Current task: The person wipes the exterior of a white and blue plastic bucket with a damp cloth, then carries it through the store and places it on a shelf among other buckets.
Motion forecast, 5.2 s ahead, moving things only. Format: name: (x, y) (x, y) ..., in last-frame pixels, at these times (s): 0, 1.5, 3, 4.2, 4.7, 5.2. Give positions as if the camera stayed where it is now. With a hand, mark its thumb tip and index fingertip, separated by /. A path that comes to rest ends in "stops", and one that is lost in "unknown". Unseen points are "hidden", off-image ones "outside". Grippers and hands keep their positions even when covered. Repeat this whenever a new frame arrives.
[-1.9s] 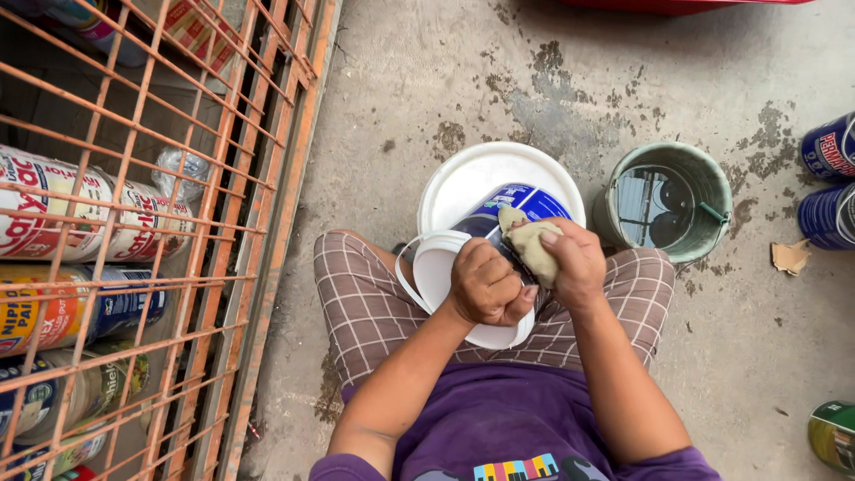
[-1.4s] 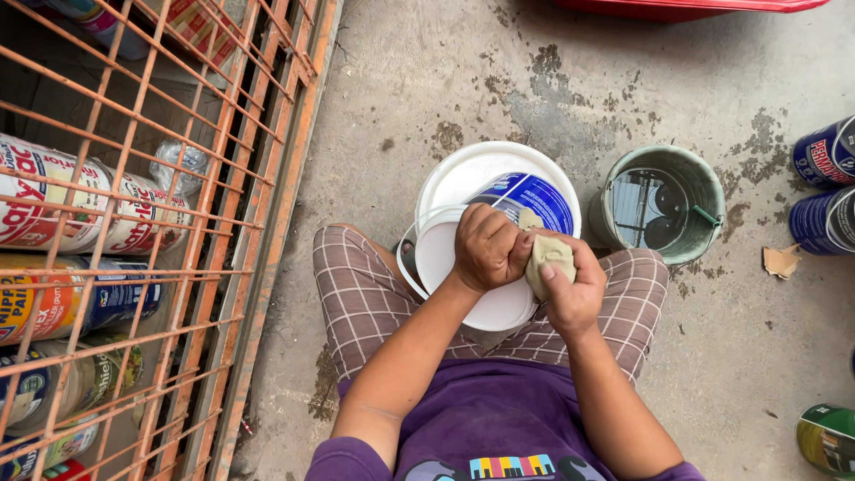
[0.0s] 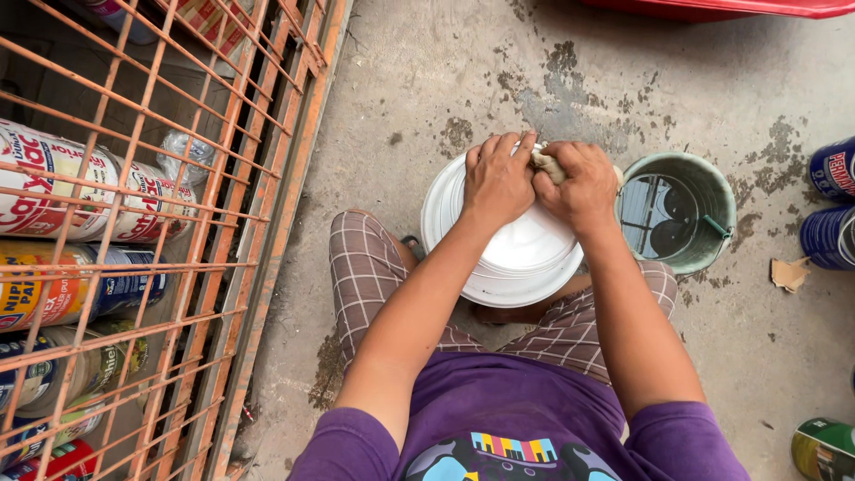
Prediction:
beige cloth: (549, 164) (652, 234) (578, 234) (566, 256) stops
left hand: (523, 169)/(533, 135) (639, 250)/(646, 213) (565, 258)/(568, 231) (593, 259)/(603, 225) (625, 250)/(637, 213) (613, 218)/(629, 171)
right hand: (544, 171)/(544, 156) (661, 226)/(650, 218) (570, 244)/(578, 233) (598, 238)/(606, 225) (624, 222)/(632, 209) (619, 183)/(630, 165)

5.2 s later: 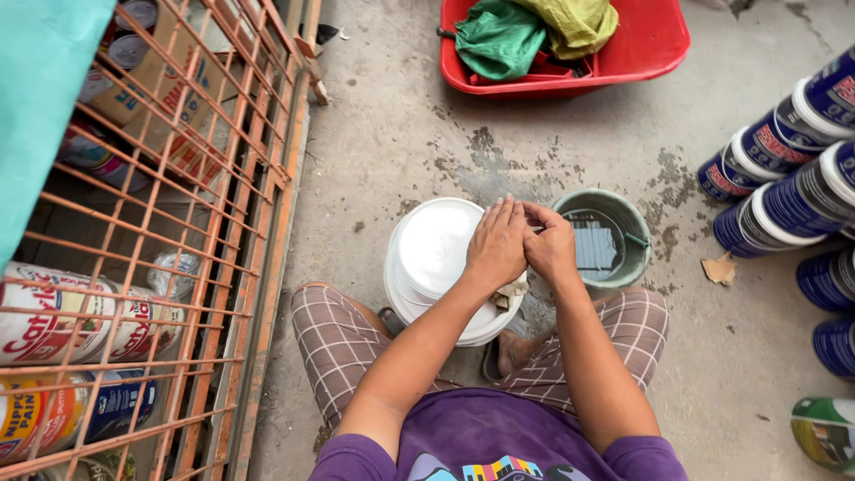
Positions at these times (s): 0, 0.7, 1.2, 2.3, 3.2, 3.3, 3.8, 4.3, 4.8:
left hand: (516, 242)/(518, 206) (464, 233)/(457, 202) (435, 234)/(425, 206) (434, 233)/(420, 205) (439, 256)/(406, 231) (439, 256)/(406, 231) (440, 254)/(408, 236) (427, 236)/(418, 225) (432, 229)/(419, 238)
right hand: (514, 216)/(519, 203) (473, 220)/(477, 203) (453, 223)/(460, 204) (445, 243)/(465, 221) (448, 239)/(452, 212) (456, 241)/(461, 216) (465, 236)/(468, 220) (482, 217)/(471, 215) (466, 235)/(474, 229)

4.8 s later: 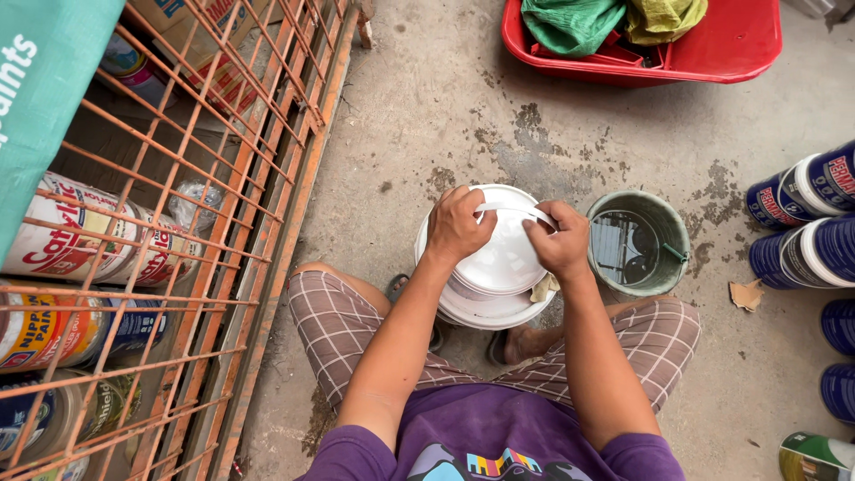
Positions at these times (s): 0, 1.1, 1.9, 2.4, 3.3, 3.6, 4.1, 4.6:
white and blue plastic bucket: (497, 246) (500, 248) (499, 248) (498, 249) (771, 140) outside outside outside
left hand: (490, 209)/(475, 216) (504, 194)/(494, 209) (501, 195)/(494, 211) (502, 197)/(494, 211) outside outside outside outside
right hand: (525, 221)/(534, 216) (523, 207)/(530, 215) (523, 207)/(531, 215) (521, 219)/(526, 223) outside outside outside outside

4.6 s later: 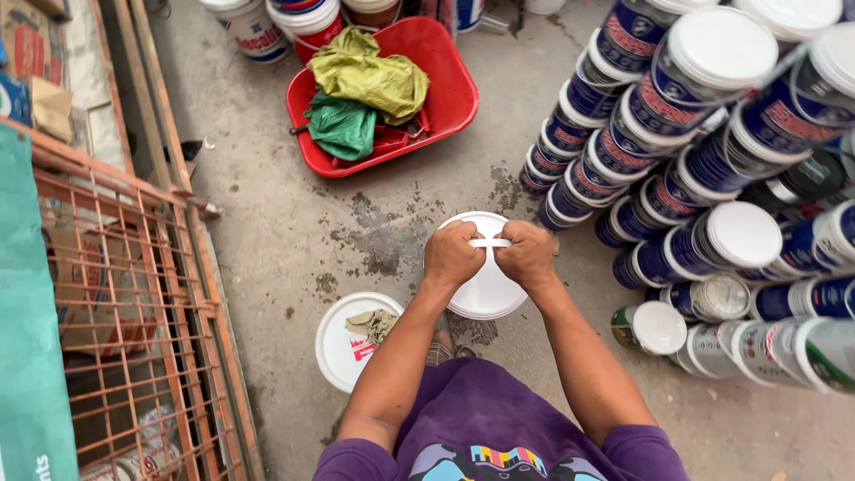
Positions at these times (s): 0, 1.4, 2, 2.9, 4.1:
white and blue plastic bucket: (482, 267) (437, 83) (348, 66) (165, 38) outside
left hand: (477, 236)/(473, 245) (416, 62)/(421, 68) (325, 40)/(326, 48) (128, 13)/(132, 19) outside
right hand: (498, 235)/(507, 245) (426, 70)/(432, 68) (345, 49)/(349, 47) (167, 22)/(172, 19) outside

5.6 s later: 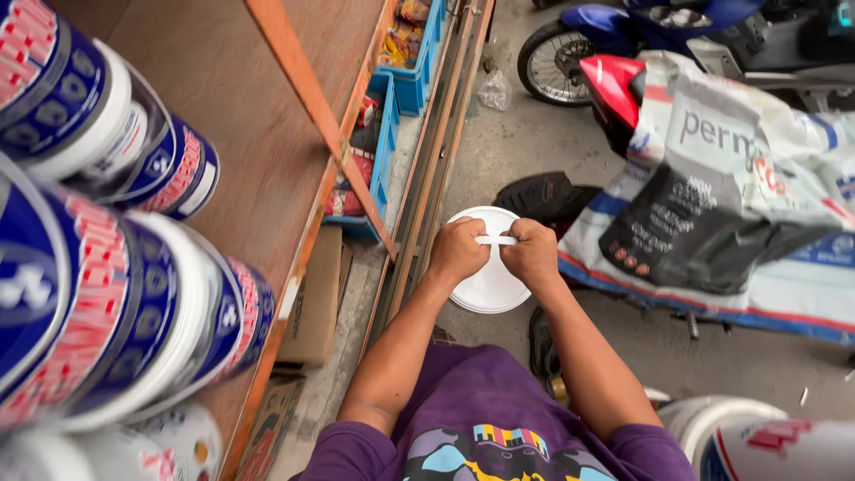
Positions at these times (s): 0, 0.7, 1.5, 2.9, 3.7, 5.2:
white and blue plastic bucket: (489, 261) (492, 123) (504, 5) outside outside outside
left hand: (481, 238)/(476, 246) (491, 95)/(485, 102) outside outside outside outside
right hand: (505, 233)/(511, 243) (509, 114)/(515, 117) outside outside outside outside

